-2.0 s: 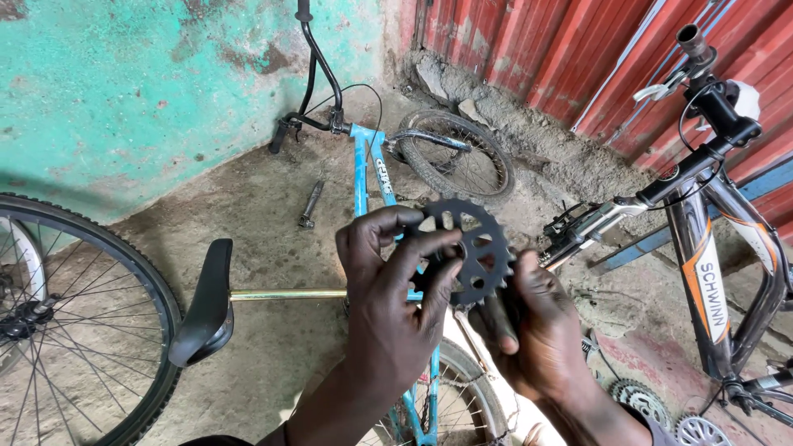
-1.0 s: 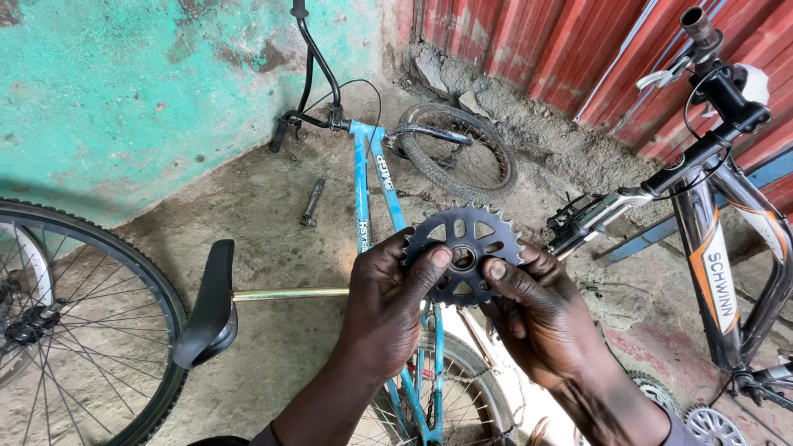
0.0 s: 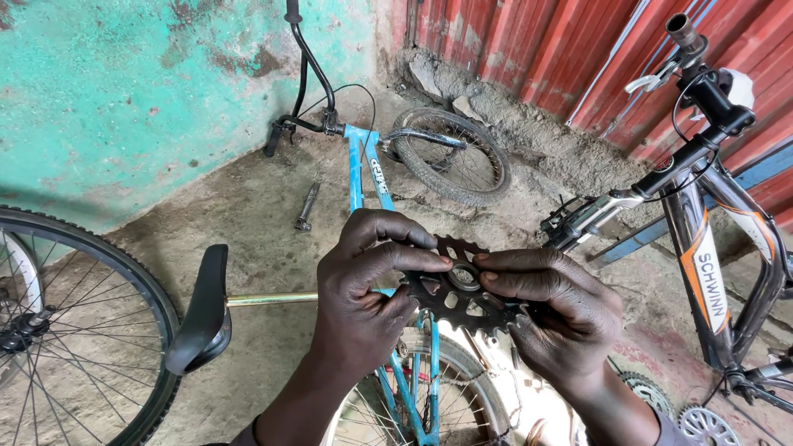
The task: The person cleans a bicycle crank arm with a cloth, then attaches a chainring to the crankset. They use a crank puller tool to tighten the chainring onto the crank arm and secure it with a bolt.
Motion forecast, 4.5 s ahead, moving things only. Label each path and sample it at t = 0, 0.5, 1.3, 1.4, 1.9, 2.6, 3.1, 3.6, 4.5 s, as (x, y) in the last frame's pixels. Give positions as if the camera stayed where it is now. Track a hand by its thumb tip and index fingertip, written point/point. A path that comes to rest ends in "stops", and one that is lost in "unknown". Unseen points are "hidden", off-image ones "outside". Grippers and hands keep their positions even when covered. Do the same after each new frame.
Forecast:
black toothed chainring: (463, 282) (429, 242) (420, 241) (429, 245) (453, 254) (446, 246) (476, 251) (449, 243) (457, 241)
small metal spacer ring: (463, 275) (430, 242) (421, 238) (431, 243) (459, 255) (449, 249) (471, 243) (452, 243) (459, 245)
left hand: (412, 295)/(444, 267) (422, 261)/(415, 247) (412, 251)/(411, 242) (424, 256)/(422, 245) (456, 275)/(458, 266) (438, 271)/(440, 266) (457, 274)/(465, 254) (436, 258)/(438, 252) (438, 261)/(447, 253)
right hand: (492, 298)/(488, 283) (488, 274)/(501, 228) (496, 253)/(497, 243) (484, 263)/(489, 241) (471, 263)/(470, 245) (461, 283)/(459, 259) (507, 256)/(520, 224) (468, 257)/(480, 235) (457, 257)/(464, 239)

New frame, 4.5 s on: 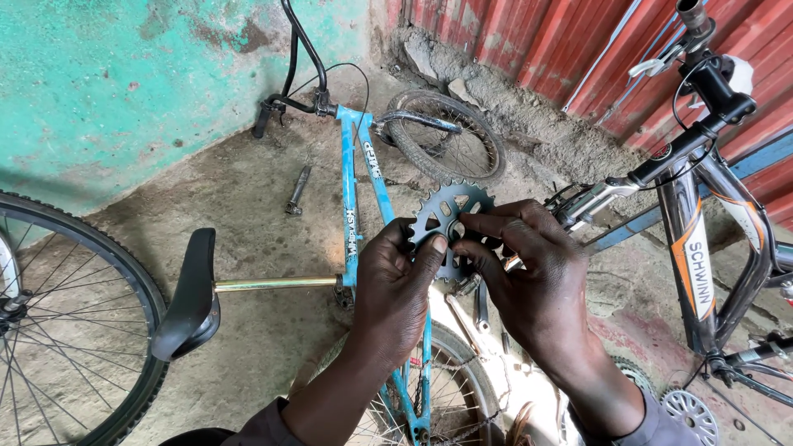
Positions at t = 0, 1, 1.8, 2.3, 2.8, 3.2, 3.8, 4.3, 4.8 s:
black toothed chainring: (454, 225) (452, 238) (446, 227) (451, 229) (450, 229) (453, 240) (428, 225) (444, 270) (437, 269)
small metal spacer ring: (456, 229) (453, 236) (449, 229) (454, 232) (455, 233) hidden hidden hidden (439, 270)
left hand: (434, 246)/(443, 238) (435, 235)/(439, 235) (438, 247)/(434, 239) (446, 251)/(443, 230) (445, 252)/(437, 236) (440, 254)/(432, 237) (418, 232)/(414, 217) (440, 264)/(439, 246) (429, 261)/(424, 260)
right hand: (454, 242)/(461, 223) (470, 229)/(494, 202) (456, 261)/(453, 242) (456, 259)/(472, 224) (457, 262)/(468, 223) (477, 249)/(487, 186) (474, 214)/(492, 171) (448, 268)/(449, 257) (440, 266)/(449, 267)

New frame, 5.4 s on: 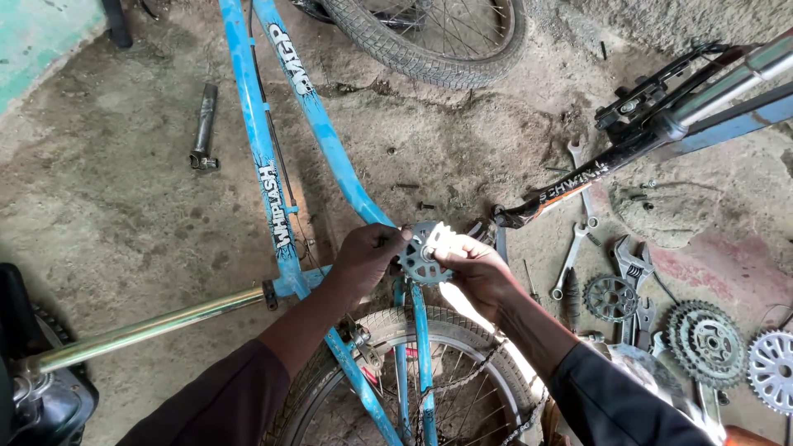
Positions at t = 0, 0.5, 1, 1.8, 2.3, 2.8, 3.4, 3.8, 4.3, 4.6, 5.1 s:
black toothed chainring: (428, 251) (422, 251) (418, 250) (412, 256) (414, 253) (415, 253) (414, 251) (424, 252) (418, 248) stops
small metal spacer ring: hidden hidden hidden hidden hidden hidden hidden (449, 248) (425, 249) stops
left hand: (404, 234)/(403, 244) (416, 244)/(408, 249) (406, 246)/(389, 234) (400, 250)/(385, 239) (404, 246)/(388, 237) (407, 253)/(391, 246) (406, 248)/(389, 239) (388, 229)/(383, 219) (413, 250)/(415, 234) (416, 251)/(419, 239) (415, 254)/(415, 244)
right hand: (437, 251)/(444, 248) (426, 248)/(437, 250) (431, 251)/(439, 244) (423, 256)/(431, 254) (424, 258)/(435, 267) (426, 252)/(440, 262) (436, 254)/(443, 248) (461, 241)/(460, 239) (430, 245)/(430, 242) (420, 260)/(425, 241) (417, 259)/(430, 252)

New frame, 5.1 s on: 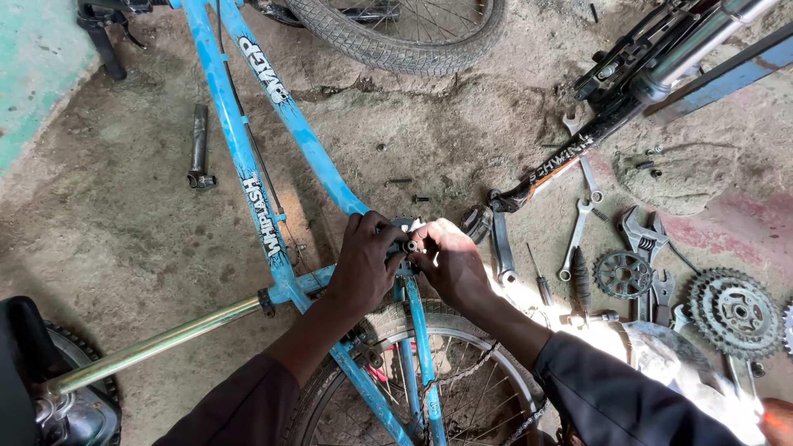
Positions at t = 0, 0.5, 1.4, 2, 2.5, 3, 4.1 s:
black toothed chainring: (404, 245) (411, 246) (420, 244) (386, 247) (386, 247) (386, 247) hidden
black crank arm with pedal: (476, 225) (476, 225) (478, 261) (530, 262) (470, 261) (453, 294) hidden
left hand: (405, 250)/(402, 240) (407, 254)/(402, 243) (418, 249)/(414, 227) (472, 331)/(454, 288) (429, 295)/(423, 255) (407, 318)/(400, 296) unknown
right hand: (404, 255)/(416, 247) (438, 255)/(440, 242) (489, 288)/(505, 273) (514, 275)/(503, 282) (471, 255)/(454, 261) (448, 307)/(427, 287) unknown

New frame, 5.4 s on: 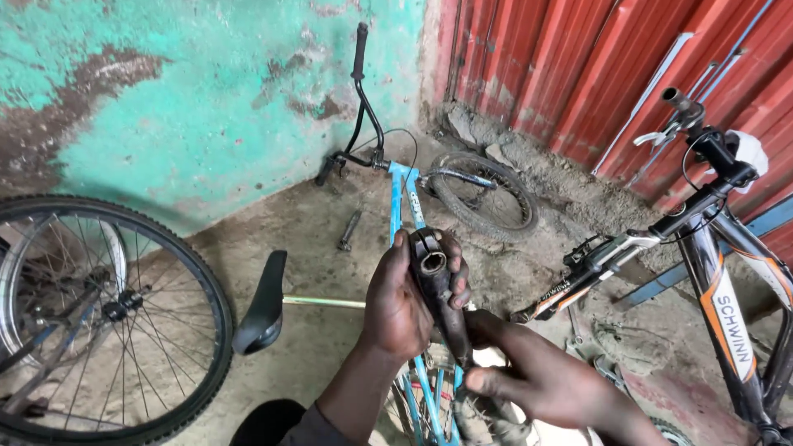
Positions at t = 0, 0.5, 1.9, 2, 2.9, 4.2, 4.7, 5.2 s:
black crank arm with pedal: (444, 301) (463, 253) (460, 277) (468, 276) (464, 260) (433, 270) (424, 272) (435, 272)
left hand: (400, 235)/(451, 248) (434, 246)/(463, 257) (453, 269)/(484, 281) (458, 268)/(484, 284) (452, 257)/(480, 260) (414, 247)/(451, 254) (412, 230)/(443, 260) (422, 234)/(451, 236)
right hand: (466, 383)/(457, 333) (474, 290)/(457, 290) (508, 292)/(511, 281) (502, 288)/(501, 276) (482, 293)/(481, 266) (426, 352)/(443, 322) (504, 309)/(472, 306) (468, 310)/(463, 310)

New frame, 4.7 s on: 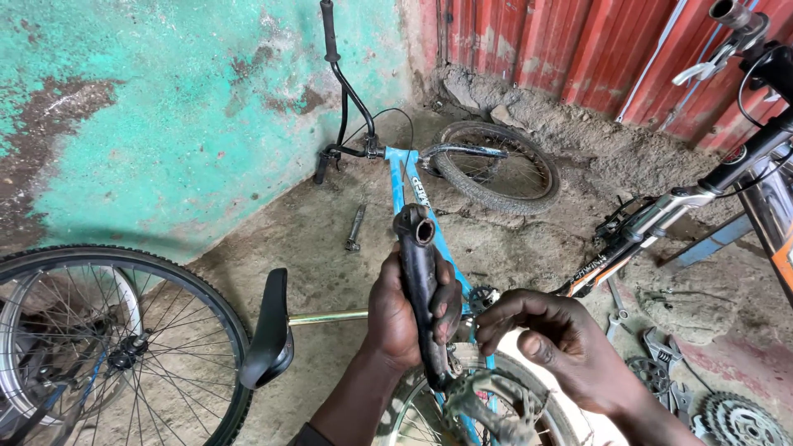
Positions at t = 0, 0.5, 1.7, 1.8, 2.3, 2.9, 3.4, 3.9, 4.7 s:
black crank arm with pedal: (423, 295) (435, 291) (455, 279) (457, 277) (465, 287) (405, 300) (377, 272) (446, 296) (421, 331)
left hand: (402, 247)/(442, 279) (414, 251)/(449, 246) (434, 269)/(447, 226) (434, 269)/(453, 237) (450, 280)/(472, 239) (366, 234)/(386, 250) (370, 228)/(360, 234) (425, 261)/(456, 256) (423, 297)/(424, 309)
right hand: (521, 345)/(484, 331) (480, 333)/(476, 327) (496, 356)/(476, 350) (488, 341)/(476, 358) (482, 341)/(486, 330) (474, 337)/(486, 277) (503, 306)/(518, 257) (464, 370)/(456, 362) (537, 416)/(529, 398)

